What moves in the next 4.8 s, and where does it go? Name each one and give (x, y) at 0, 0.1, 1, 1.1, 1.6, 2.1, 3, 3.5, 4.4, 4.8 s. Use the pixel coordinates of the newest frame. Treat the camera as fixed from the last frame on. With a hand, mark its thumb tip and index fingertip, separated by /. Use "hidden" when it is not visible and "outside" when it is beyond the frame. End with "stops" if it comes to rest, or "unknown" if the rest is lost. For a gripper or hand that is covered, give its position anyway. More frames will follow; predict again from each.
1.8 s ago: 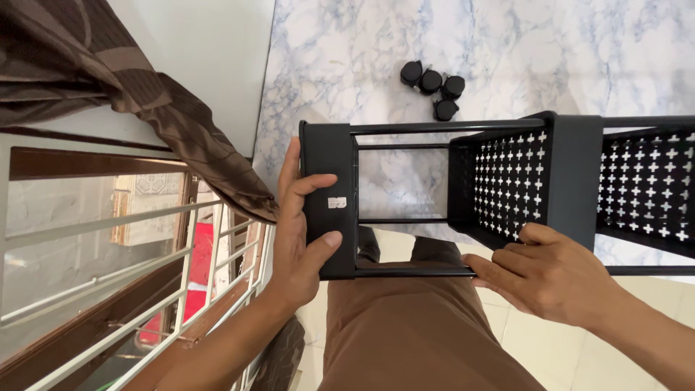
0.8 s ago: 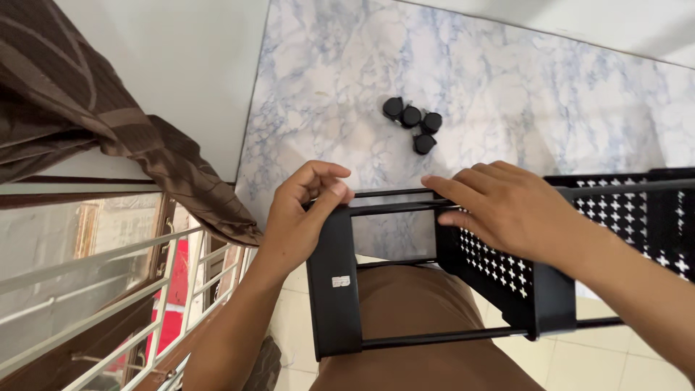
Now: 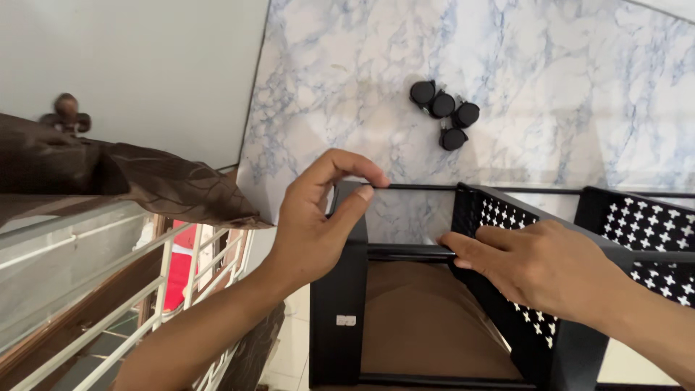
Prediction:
black tiered basket rack: (548, 293) (549, 293) (578, 335) (589, 372) outside outside (596, 390) outside outside (536, 389)
left hand: (369, 191)/(378, 178) (368, 189)/(378, 179) (345, 227)/(344, 207) (345, 287)/(339, 258) (354, 389)/(344, 358) (352, 389)/(306, 317) (356, 365)/(312, 303) (346, 343)/(316, 286) (316, 345)/(290, 296) (290, 350)/(270, 304)
right hand: (467, 272)/(443, 232) (464, 270)/(444, 231) (467, 266)/(458, 241) (469, 272)/(460, 247) (494, 374)/(499, 345) outside outside/(490, 387) outside/(382, 383) outside outside

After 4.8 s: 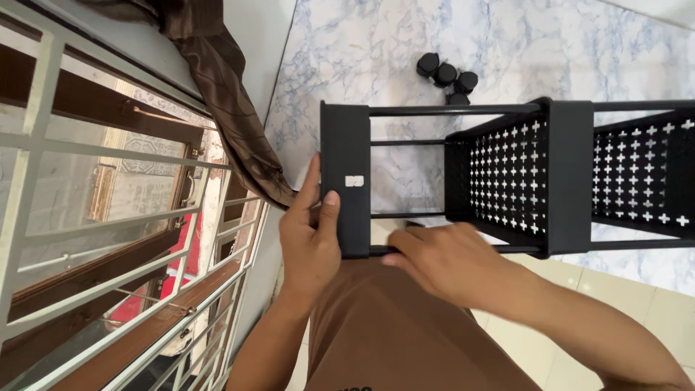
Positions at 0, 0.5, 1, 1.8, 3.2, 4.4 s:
black tiered basket rack: (551, 177) (525, 172) (531, 171) (528, 176) (527, 181) (564, 140)
left hand: (333, 194)/(315, 156) (312, 203)/(291, 153) (320, 221)/(292, 150) (330, 198)/(294, 152) (321, 201)/(290, 156) (368, 157)/(324, 90)
right hand: (390, 261)/(401, 252) (447, 261)/(439, 234) (445, 265)/(440, 237) (351, 260)/(361, 244) (427, 264)/(433, 238) (481, 235)/(494, 213)

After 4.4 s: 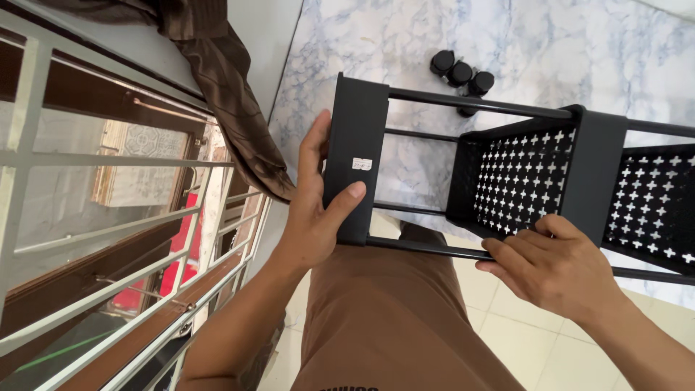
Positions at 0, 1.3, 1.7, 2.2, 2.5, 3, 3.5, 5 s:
black tiered basket rack: (570, 182) (582, 189) (586, 200) (585, 190) (581, 157) (589, 150) (595, 128) (596, 142)
left hand: (364, 184)/(324, 112) (361, 169)/(333, 116) (359, 172)/(332, 127) (362, 165)/(343, 113) (348, 132)/(338, 83) (357, 127)/(347, 73) (358, 128)/(357, 83) (364, 132)/(342, 75)
right hand: (478, 265)/(493, 244) (380, 231)/(394, 214) (379, 238)/(383, 224) (380, 237)/(392, 210) (443, 217)/(454, 190) (450, 209)/(477, 214) (479, 210)/(496, 201) (378, 183)/(389, 193)

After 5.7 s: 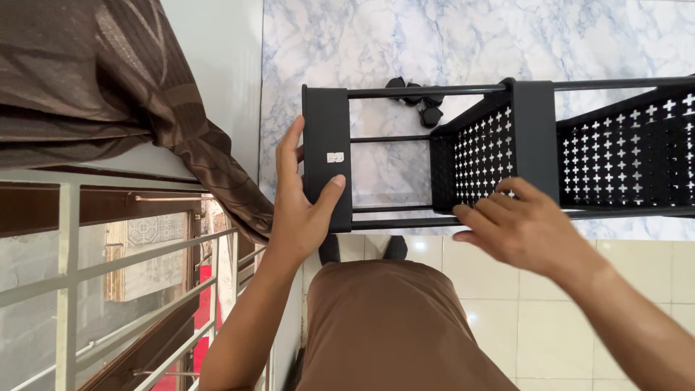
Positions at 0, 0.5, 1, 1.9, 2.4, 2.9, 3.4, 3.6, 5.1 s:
black tiered basket rack: (521, 150) (520, 137) (520, 132) (517, 148) (504, 157) (499, 155) (502, 151) (502, 149) (519, 136)
left hand: (339, 180)/(304, 121) (338, 188)/(316, 135) (338, 187)/(328, 154) (335, 181)/(326, 155) (329, 178)/(321, 158) (327, 176)/(320, 157) (327, 173)/(320, 153) (327, 172)/(320, 154) (344, 182)/(281, 132)
right hand: (457, 237)/(464, 214) (469, 227)/(480, 213) (467, 234)/(481, 223) (415, 236)/(422, 211) (346, 237)/(360, 233) (371, 231)/(380, 216) (378, 230)/(397, 223) (410, 225)/(425, 217) (465, 233)/(487, 225)

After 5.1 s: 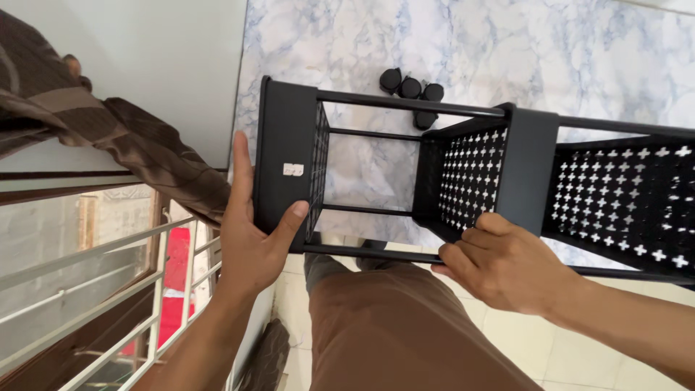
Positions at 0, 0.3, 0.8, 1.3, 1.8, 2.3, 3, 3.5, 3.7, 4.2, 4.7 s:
black tiered basket rack: (510, 179) (512, 181) (495, 205) (483, 204) (486, 201) (492, 198) stops
left hand: (304, 201)/(238, 135) (307, 203)/(249, 135) (294, 201)/(244, 145) (290, 201)/(242, 146) stops
right hand: (434, 271)/(460, 266) (435, 269)/(465, 267) (375, 267)/(384, 247) (306, 251)/(322, 251) (340, 253)/(358, 246) (357, 257)/(379, 249) (378, 254)/(394, 252) (294, 259)/(307, 236) (298, 253)/(320, 243) (332, 259)/(359, 254) (346, 250)/(368, 254)

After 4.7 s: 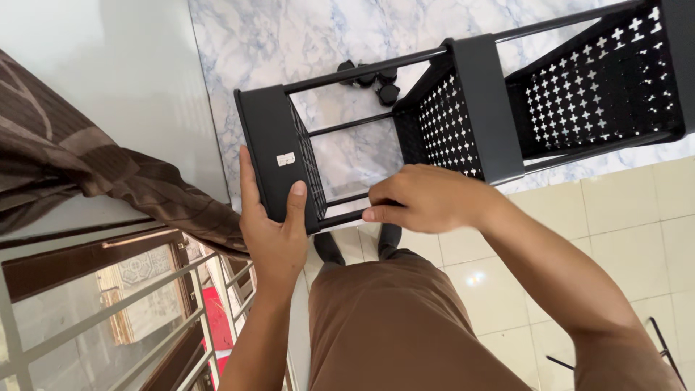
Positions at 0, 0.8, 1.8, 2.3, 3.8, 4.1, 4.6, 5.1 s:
black tiered basket rack: (476, 115) (478, 114) (483, 200) (481, 180) (505, 189) (515, 177) (508, 172) (491, 186)
left hand: (301, 181)/(244, 145) (302, 184)/(268, 155) (301, 221)/(291, 182) (318, 216)/(338, 196) (308, 217)/(303, 201) (309, 219)/(307, 200) (302, 227)/(325, 201) (296, 236)/(321, 205)
right hand: (368, 216)/(388, 215) (410, 212)/(424, 201) (446, 238)/(431, 212) (444, 232)/(438, 213) (501, 233)/(516, 169) (495, 213)/(520, 175) (489, 210)/(519, 154) (356, 254)/(351, 227)

